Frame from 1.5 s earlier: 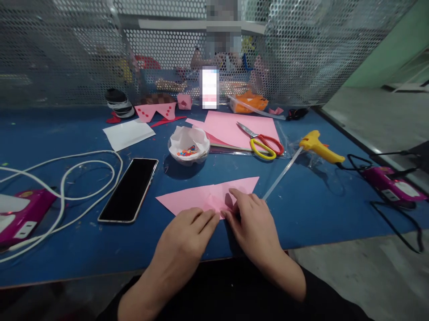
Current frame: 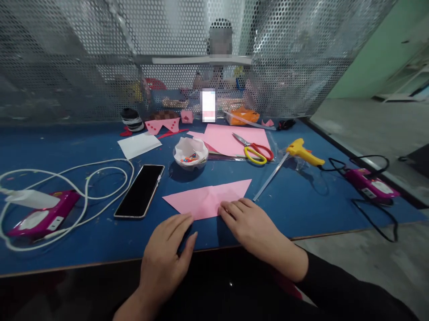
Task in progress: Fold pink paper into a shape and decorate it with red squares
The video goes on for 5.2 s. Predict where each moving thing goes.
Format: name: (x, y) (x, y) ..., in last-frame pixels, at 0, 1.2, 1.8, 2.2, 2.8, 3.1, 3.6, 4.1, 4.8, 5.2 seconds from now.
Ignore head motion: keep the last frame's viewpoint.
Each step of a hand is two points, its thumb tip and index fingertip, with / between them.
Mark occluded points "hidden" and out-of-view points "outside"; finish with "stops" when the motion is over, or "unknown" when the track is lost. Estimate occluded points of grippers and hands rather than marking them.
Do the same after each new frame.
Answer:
folded pink paper: (209, 200) (215, 185) (210, 186) (205, 173) (181, 156) (186, 159) (195, 165) stops
red and yellow scissors: (253, 150) (253, 150) (249, 149) (272, 135) (246, 172) (243, 180) (239, 182) (239, 184) (238, 183) (240, 186)
left hand: (192, 234)/(196, 219) (220, 188)/(215, 188) (215, 189)/(213, 186) (208, 177)/(206, 175) (183, 158)/(182, 158) (187, 160)/(186, 159) (199, 165)/(197, 164) stops
right hand: (228, 218)/(219, 211) (260, 162)/(259, 154) (249, 150)/(252, 145) (254, 135)/(258, 128) (243, 185)/(231, 171) (240, 193)/(231, 184) (236, 194)/(229, 191) (236, 197)/(226, 187) (233, 195)/(222, 189) (234, 199)/(224, 191)

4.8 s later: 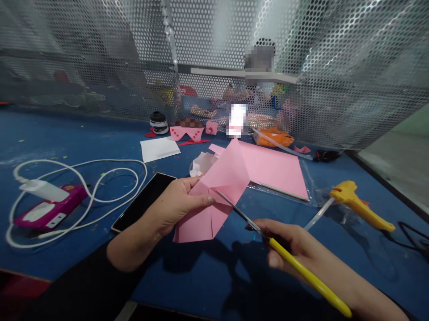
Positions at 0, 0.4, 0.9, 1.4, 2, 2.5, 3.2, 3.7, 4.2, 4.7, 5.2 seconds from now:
folded pink paper: (216, 194) (215, 194) (215, 193) (216, 192) (216, 192) (215, 193) (214, 193) (198, 195) (212, 198) (227, 236) (220, 252)
red and yellow scissors: (269, 240) (269, 242) (269, 242) (268, 242) (268, 243) (268, 243) (268, 244) (294, 208) (265, 168) (272, 171) (272, 171)
left hand: (221, 199)/(219, 191) (220, 199)/(219, 189) (218, 200)/(217, 190) (217, 193)/(214, 192) (215, 191)/(212, 188) (214, 192)/(211, 188) (216, 193)/(212, 188) (206, 182)/(201, 178) (214, 194)/(210, 189) (232, 229)/(226, 220) (215, 241)/(219, 228)
right hand: (259, 259)/(241, 235) (257, 258)/(243, 237) (256, 257)/(248, 248) (256, 256)/(248, 249) (255, 257)/(256, 256) (254, 255)/(253, 254) (254, 258)/(249, 251) (279, 211)/(273, 197) (263, 165)/(265, 159) (262, 249)/(260, 230) (237, 259)/(231, 257)

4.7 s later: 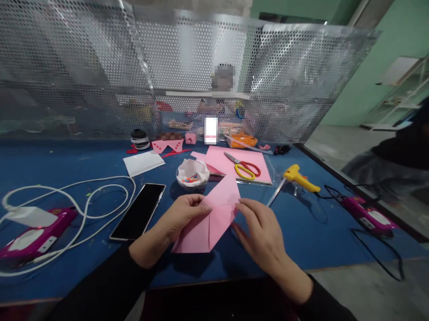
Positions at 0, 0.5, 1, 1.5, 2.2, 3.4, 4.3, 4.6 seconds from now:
folded pink paper: (212, 216) (211, 233) (211, 232) (212, 234) (212, 232) (217, 226) (208, 223) (208, 223)
left hand: (215, 209)/(211, 206) (206, 225)/(208, 216) (209, 231)/(212, 230) (214, 227)/(214, 230) (215, 224)/(213, 230) (212, 238)/(219, 235) (211, 261)/(220, 232) (215, 258)/(217, 230)
right hand: (238, 219)/(234, 205) (223, 234)/(219, 235) (227, 229)/(225, 230) (227, 225)/(230, 231) (232, 229)/(231, 229) (233, 224)/(232, 218) (217, 253)/(218, 228) (223, 254)/(225, 229)

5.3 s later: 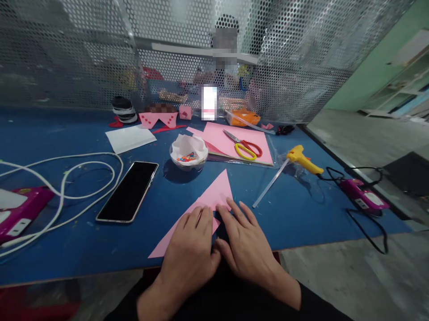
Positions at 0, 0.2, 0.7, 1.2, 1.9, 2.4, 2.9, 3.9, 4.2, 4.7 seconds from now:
folded pink paper: (205, 204) (205, 204) (206, 203) (207, 207) (202, 200) (196, 199) (208, 198) (202, 207) stops
left hand: (211, 240)/(214, 211) (213, 238)/(214, 211) (212, 238)/(214, 212) (213, 231)/(210, 211) (205, 225)/(210, 216) (185, 222)/(190, 212) (191, 217)/(198, 211) (191, 223)/(196, 221) (190, 221)/(194, 221) (183, 220)/(186, 214)
right hand: (218, 236)/(219, 208) (218, 239)/(223, 208) (208, 253)/(215, 209) (232, 220)/(224, 207) (223, 206)/(220, 209) (218, 214)/(207, 205) (229, 222)/(222, 218) (204, 214)/(204, 214) (206, 213)/(204, 214) (205, 209)/(206, 214)

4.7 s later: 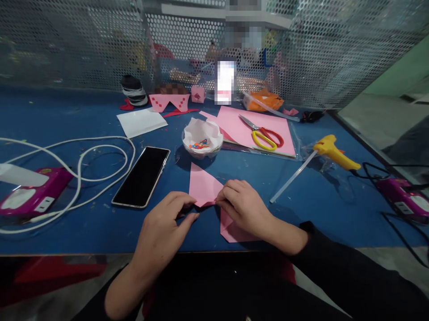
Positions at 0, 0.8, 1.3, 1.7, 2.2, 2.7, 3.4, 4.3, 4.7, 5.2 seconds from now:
folded pink paper: (214, 196) (214, 195) (214, 195) (213, 191) (215, 195) (215, 194) (216, 197) (216, 196) (217, 197) (225, 199)
left hand: (196, 209)/(199, 204) (198, 201)/(199, 207) (198, 200)/(197, 209) (197, 200)/(196, 209) (198, 201)/(194, 210) (217, 227)/(218, 207) (214, 233)/(206, 208) (228, 239)/(216, 207) (213, 235)/(206, 207) (217, 229)/(217, 219)
right hand: (218, 200)/(218, 204) (220, 200)/(219, 204) (220, 202)/(220, 204) (218, 201)/(209, 200) (223, 210)/(215, 205) (223, 213)/(216, 207) (225, 213)/(216, 206) (231, 212)/(218, 204) (231, 211)/(218, 204) (234, 235)/(232, 231)

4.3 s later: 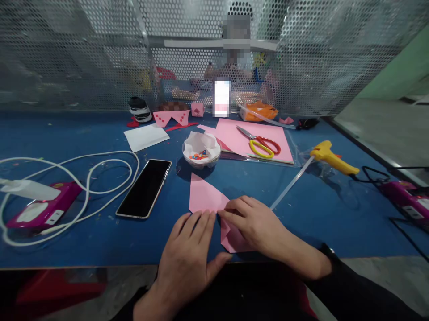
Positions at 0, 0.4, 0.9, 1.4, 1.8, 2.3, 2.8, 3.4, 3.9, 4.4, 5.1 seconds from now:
folded pink paper: (216, 204) (217, 206) (225, 208) (230, 207) (232, 210) (230, 217) (231, 234) (238, 201) (231, 196) stops
yellow hot glue gun: (331, 157) (331, 157) (331, 157) (328, 150) (322, 151) (360, 141) (308, 157) (278, 166) (274, 198) (269, 200) (270, 201)
left hand: (228, 248)/(216, 216) (214, 245)/(206, 216) (218, 239)/(217, 228) (223, 227)/(220, 215) (223, 227)/(223, 219) (211, 226)/(216, 217) (196, 241)/(209, 233) (234, 178)/(233, 180) (226, 173)/(229, 171) stops
right hand: (231, 220)/(218, 213) (231, 220)/(218, 213) (235, 245)/(233, 240) (337, 166)/(334, 156) (331, 163)/(333, 160) (348, 155)/(351, 145) (301, 166)/(293, 163) (272, 172)/(266, 170) (258, 195)/(261, 196) (254, 196)/(258, 199) (255, 198)/(260, 199)

